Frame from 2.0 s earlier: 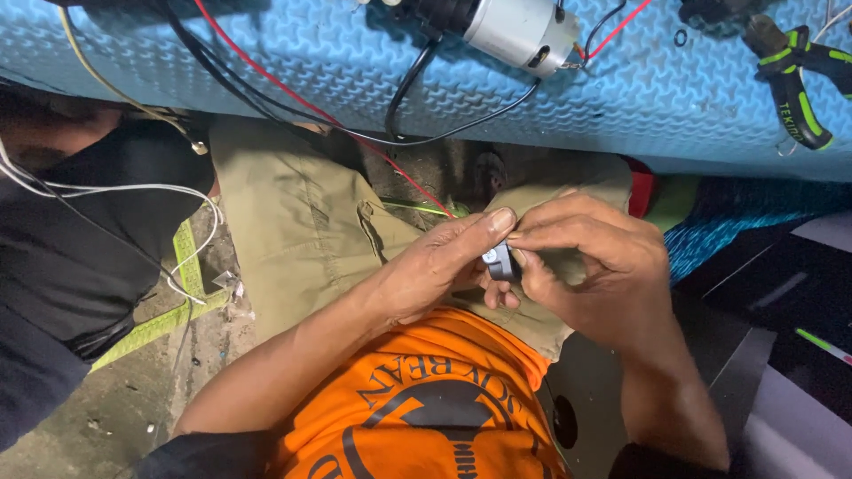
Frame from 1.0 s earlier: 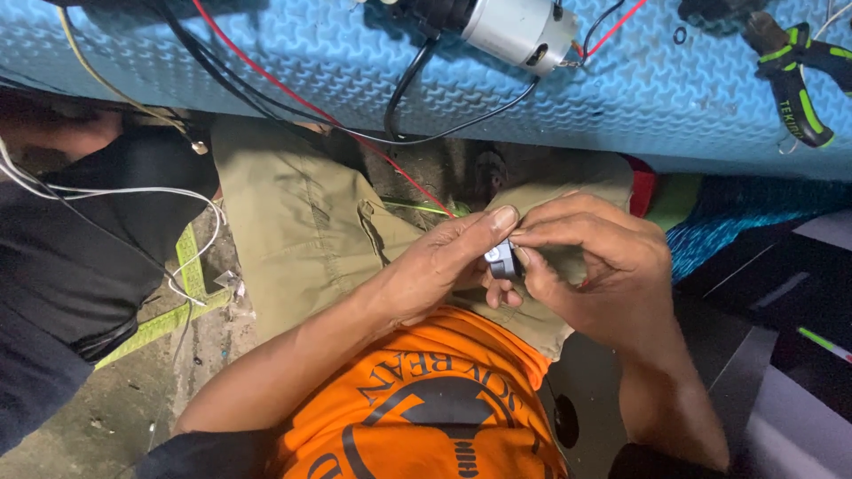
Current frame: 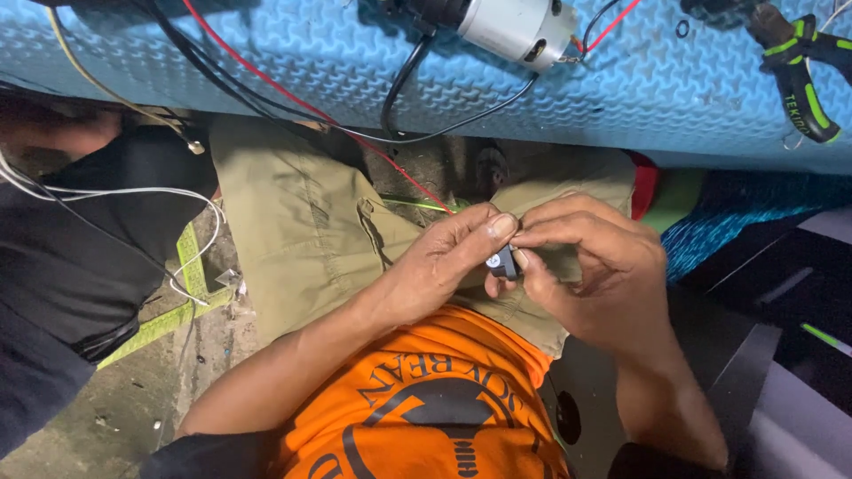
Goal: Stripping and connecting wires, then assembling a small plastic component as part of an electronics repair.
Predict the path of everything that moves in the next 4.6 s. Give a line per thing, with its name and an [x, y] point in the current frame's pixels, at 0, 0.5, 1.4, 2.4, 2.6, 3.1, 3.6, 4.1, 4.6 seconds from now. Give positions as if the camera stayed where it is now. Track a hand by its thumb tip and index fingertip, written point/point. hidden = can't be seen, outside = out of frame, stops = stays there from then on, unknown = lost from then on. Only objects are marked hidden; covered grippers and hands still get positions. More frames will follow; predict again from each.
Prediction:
small black plastic valve block with white plunger: [502, 262] [505, 267] [507, 224] [512, 230] [507, 228] [507, 225] [506, 224] [500, 230] [507, 235]
small black rubber O-ring: [682, 28] [682, 28] [688, 23] [531, 206] [521, 211] [511, 215] [508, 216] hidden hidden
left hand: [500, 228]/[512, 255] [506, 237]/[510, 257] [478, 201]/[529, 190] [486, 224]/[529, 192] [486, 226]/[528, 191] [491, 227]/[525, 194] [488, 225]/[526, 191] [497, 243]/[528, 207] [496, 251]/[534, 212]
right hand: [525, 268]/[519, 243] [524, 274]/[520, 254] [688, 50]/[698, 24] [542, 233]/[546, 208] [528, 238]/[531, 214] [519, 234]/[527, 222] [521, 233]/[518, 226] [516, 244]/[513, 243] [518, 251]/[526, 245]

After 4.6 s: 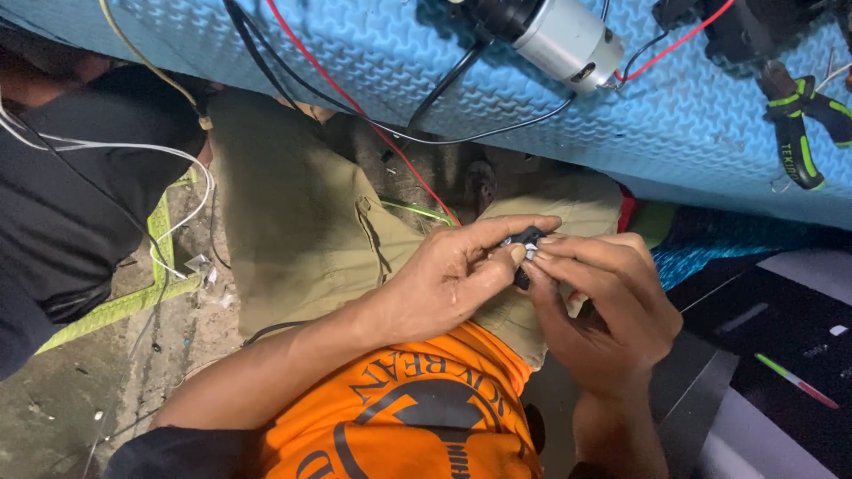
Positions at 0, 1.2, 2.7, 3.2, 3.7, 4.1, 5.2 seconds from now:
left hand: [510, 264]/[550, 230] [508, 263]/[552, 202] [522, 279]/[553, 227] [515, 280]/[548, 232] [509, 278]/[539, 232] [505, 266]/[537, 219] [512, 264]/[540, 214]
right hand: [531, 266]/[544, 261] [532, 269]/[550, 263] [535, 277]/[550, 265] [535, 273]/[544, 263] [530, 272]/[533, 263] [540, 267]/[550, 253] [528, 264]/[541, 240]

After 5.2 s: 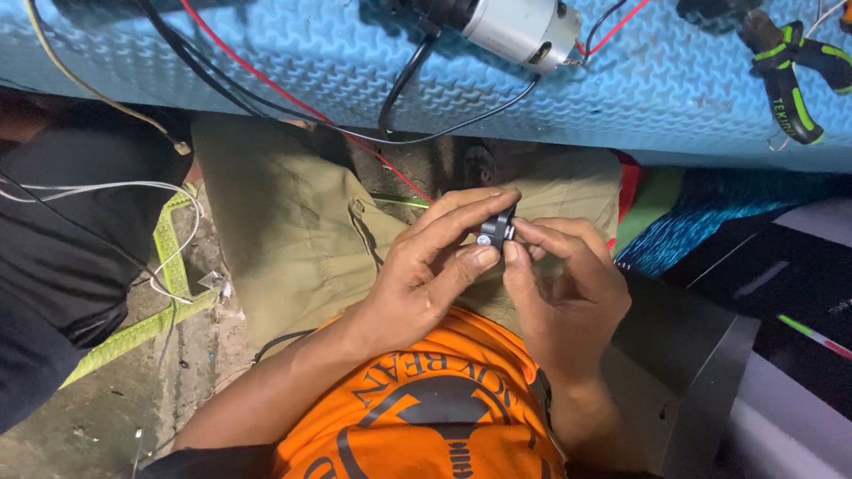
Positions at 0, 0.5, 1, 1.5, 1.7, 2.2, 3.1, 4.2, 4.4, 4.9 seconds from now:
left hand: [488, 257]/[509, 202] [494, 265]/[506, 215] [496, 270]/[510, 215] [495, 268]/[509, 214] [492, 268]/[505, 211] [492, 268]/[503, 212] [489, 266]/[500, 214] [495, 272]/[499, 219] stops
right hand: [508, 253]/[517, 227] [506, 260]/[515, 234] [509, 259]/[516, 235] [509, 261]/[517, 242] [512, 256]/[516, 232] [511, 259]/[517, 235] [519, 253]/[518, 234] [510, 263]/[517, 237] [511, 265]/[517, 239] [523, 268]/[522, 237]

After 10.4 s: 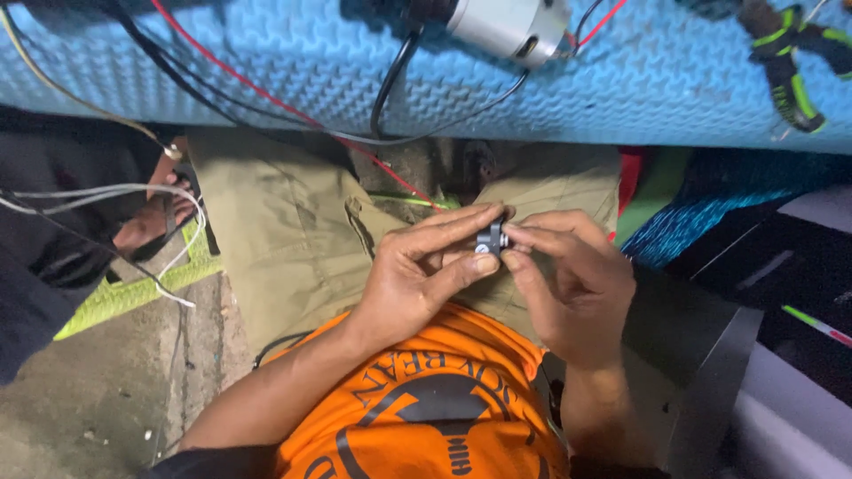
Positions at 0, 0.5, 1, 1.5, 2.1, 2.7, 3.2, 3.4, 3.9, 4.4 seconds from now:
small black plastic valve block with white plunger: [490, 239] [489, 243] [519, 227] [531, 220] [541, 207] [555, 207] [564, 205] [549, 186] [623, 161] [675, 30]
black pump assembly with silver motor: [447, 11] [447, 11] [447, 11] [447, 11] [447, 11] [447, 11] [447, 11] [447, 11] outside outside
left hand: [486, 268]/[495, 219] [482, 273]/[498, 221] [504, 257]/[530, 193] [512, 261]/[540, 177] [519, 252]/[552, 140] [512, 230]/[540, 168] [537, 225]/[546, 188] [455, 154]/outside outside outside
right hand: [509, 259]/[511, 233] [508, 268]/[515, 233] [520, 281]/[543, 206] [517, 269]/[549, 182] [512, 261]/[571, 167] [526, 266]/[604, 186] [523, 256]/[588, 183] [527, 245]/[595, 171] [588, 222]/[680, 123] [613, 123]/outside

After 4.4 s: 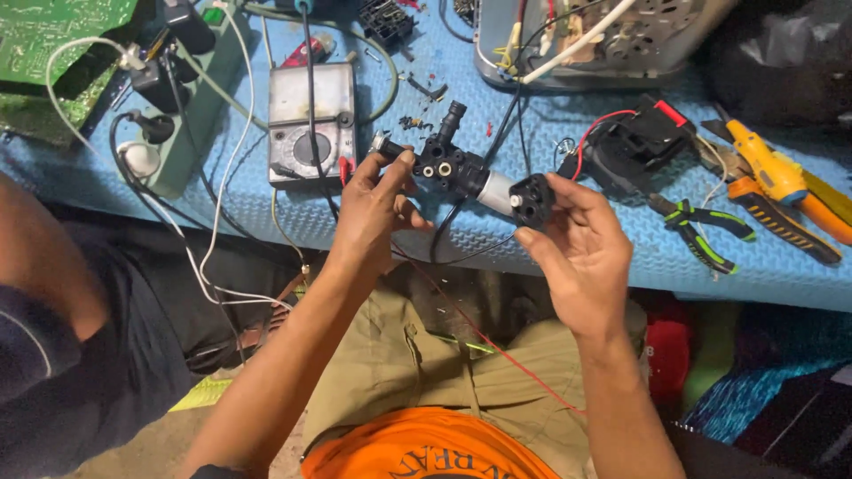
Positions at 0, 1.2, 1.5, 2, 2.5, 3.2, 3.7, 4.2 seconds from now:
small black plastic valve block with white plunger: [531, 201] [595, 152] [586, 145] [573, 109] [588, 98] [578, 98] [569, 107] [567, 109]
black pump assembly with silver motor: [462, 173] [504, 119] [506, 120] [474, 107] [492, 107] [504, 101] [498, 103] [504, 97]
left hand: [407, 155]/[408, 158] [514, 138]/[490, 48] [515, 139]/[502, 55] [460, 106]/[481, 43] [486, 106]/[503, 39] [504, 104]/[501, 43] [469, 89]/[496, 44] [474, 86]/[506, 34]
right hand: [520, 238]/[552, 183] [582, 182]/[622, 131] [571, 178]/[619, 125] [566, 137]/[606, 83] [577, 131]/[626, 84] [569, 136]/[614, 88] [560, 144]/[603, 105] [550, 143]/[601, 94]

